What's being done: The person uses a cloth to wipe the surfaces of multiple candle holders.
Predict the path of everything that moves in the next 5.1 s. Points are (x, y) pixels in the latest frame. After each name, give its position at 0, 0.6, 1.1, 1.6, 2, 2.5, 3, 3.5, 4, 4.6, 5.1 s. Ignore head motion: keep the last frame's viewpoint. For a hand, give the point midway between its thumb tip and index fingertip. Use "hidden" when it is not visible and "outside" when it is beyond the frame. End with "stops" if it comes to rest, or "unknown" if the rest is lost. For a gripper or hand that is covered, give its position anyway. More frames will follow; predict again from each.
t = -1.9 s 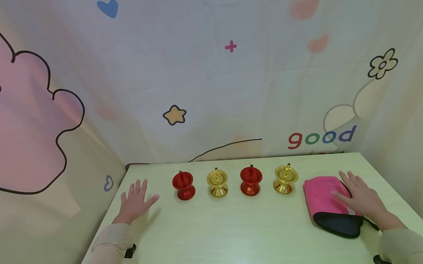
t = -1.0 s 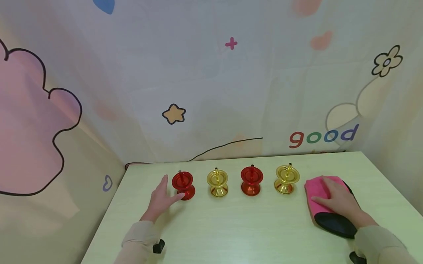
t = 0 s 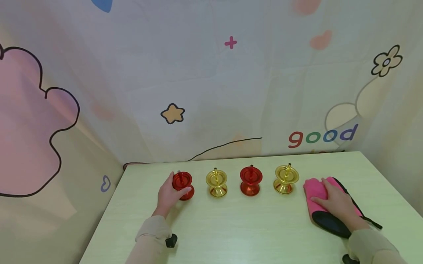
red metal candle holder: (183, 186) (182, 187) (185, 189) (199, 192) (210, 198) (221, 205) (226, 209) (225, 210) (227, 209) (231, 210) (232, 211)
pink and black cloth: (331, 206) (329, 211) (329, 211) (316, 207) (302, 202) (279, 203) (268, 207) (256, 217) (256, 227) (266, 225) (267, 225)
left hand: (186, 176) (185, 176) (189, 179) (203, 183) (215, 192) (225, 198) (231, 201) (234, 202) (236, 200) (227, 189) (228, 195)
right hand: (310, 185) (310, 187) (312, 183) (300, 178) (285, 176) (260, 178) (247, 181) (240, 191) (240, 196) (251, 191) (252, 191)

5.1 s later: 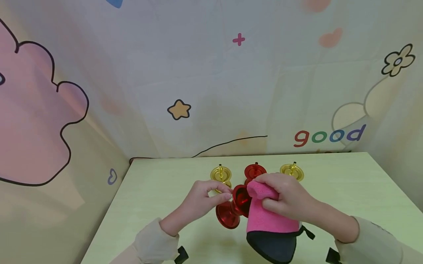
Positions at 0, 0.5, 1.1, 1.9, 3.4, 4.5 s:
pink and black cloth: (272, 221) (272, 221) (271, 220) (275, 207) (282, 233) (285, 233)
left hand: (233, 191) (232, 190) (241, 192) (240, 193) (247, 203) (249, 203)
right hand: (257, 187) (257, 188) (257, 186) (261, 179) (244, 204) (250, 204)

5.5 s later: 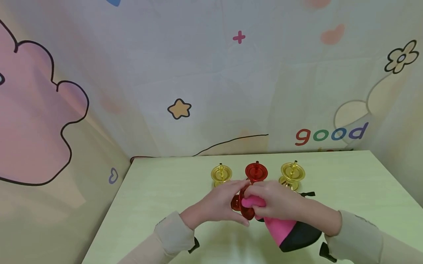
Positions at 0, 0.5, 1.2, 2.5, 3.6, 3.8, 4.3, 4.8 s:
red metal candle holder: (243, 202) (244, 201) (242, 200) (236, 192) (240, 204) (239, 197) (238, 194) (239, 199)
pink and black cloth: (286, 225) (284, 222) (282, 222) (269, 210) (275, 220) (274, 217) stops
left hand: (251, 198) (250, 195) (251, 198) (245, 185) (246, 190) (242, 182) (245, 185) (241, 180)
right hand: (247, 198) (248, 194) (247, 193) (248, 184) (249, 188) (252, 182) (252, 188) (251, 184)

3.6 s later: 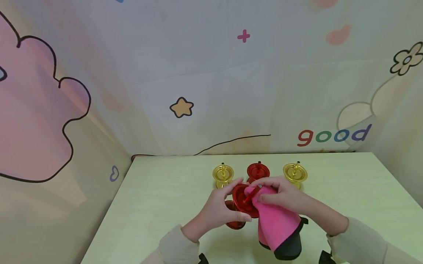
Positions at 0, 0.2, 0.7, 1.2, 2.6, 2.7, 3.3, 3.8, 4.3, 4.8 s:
red metal candle holder: (243, 205) (242, 197) (241, 195) (242, 200) (240, 198) (240, 198) (243, 207) (243, 199) (245, 206) (243, 200)
left hand: (248, 191) (245, 183) (248, 186) (244, 180) (245, 190) (247, 191) (245, 190) (250, 193) (248, 191) (250, 194)

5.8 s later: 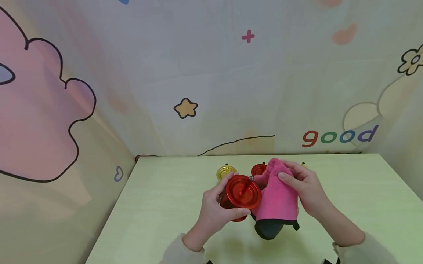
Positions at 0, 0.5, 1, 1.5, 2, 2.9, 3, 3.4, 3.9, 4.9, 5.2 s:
red metal candle holder: (241, 195) (239, 190) (238, 187) (234, 187) (245, 199) (246, 199) (250, 208) (251, 192) (250, 195) (247, 193) (252, 200)
pink and black cloth: (276, 199) (272, 210) (263, 215) (249, 219) (262, 224) (264, 222) (268, 226) (269, 216) (267, 218) (265, 218) (271, 221)
left hand: (243, 185) (241, 180) (241, 178) (237, 177) (244, 184) (247, 190) (248, 192) (244, 181) (249, 185) (248, 183) (250, 187)
right hand: (274, 165) (264, 178) (257, 181) (248, 189) (256, 186) (260, 190) (259, 192) (262, 184) (260, 187) (261, 188) (262, 190)

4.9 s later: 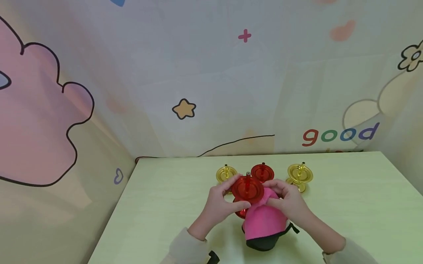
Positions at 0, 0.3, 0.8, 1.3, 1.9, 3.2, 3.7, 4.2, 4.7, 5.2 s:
red metal candle holder: (247, 194) (251, 201) (246, 190) (245, 207) (215, 187) (191, 181) stops
pink and black cloth: (265, 219) (271, 222) (264, 219) (266, 227) (270, 226) (275, 228) stops
left hand: (247, 184) (249, 188) (243, 178) (245, 190) (213, 173) (193, 170) (191, 174) (190, 174) (204, 176) (223, 174)
right hand: (260, 188) (261, 190) (261, 187) (257, 194) (262, 195) (267, 196) stops

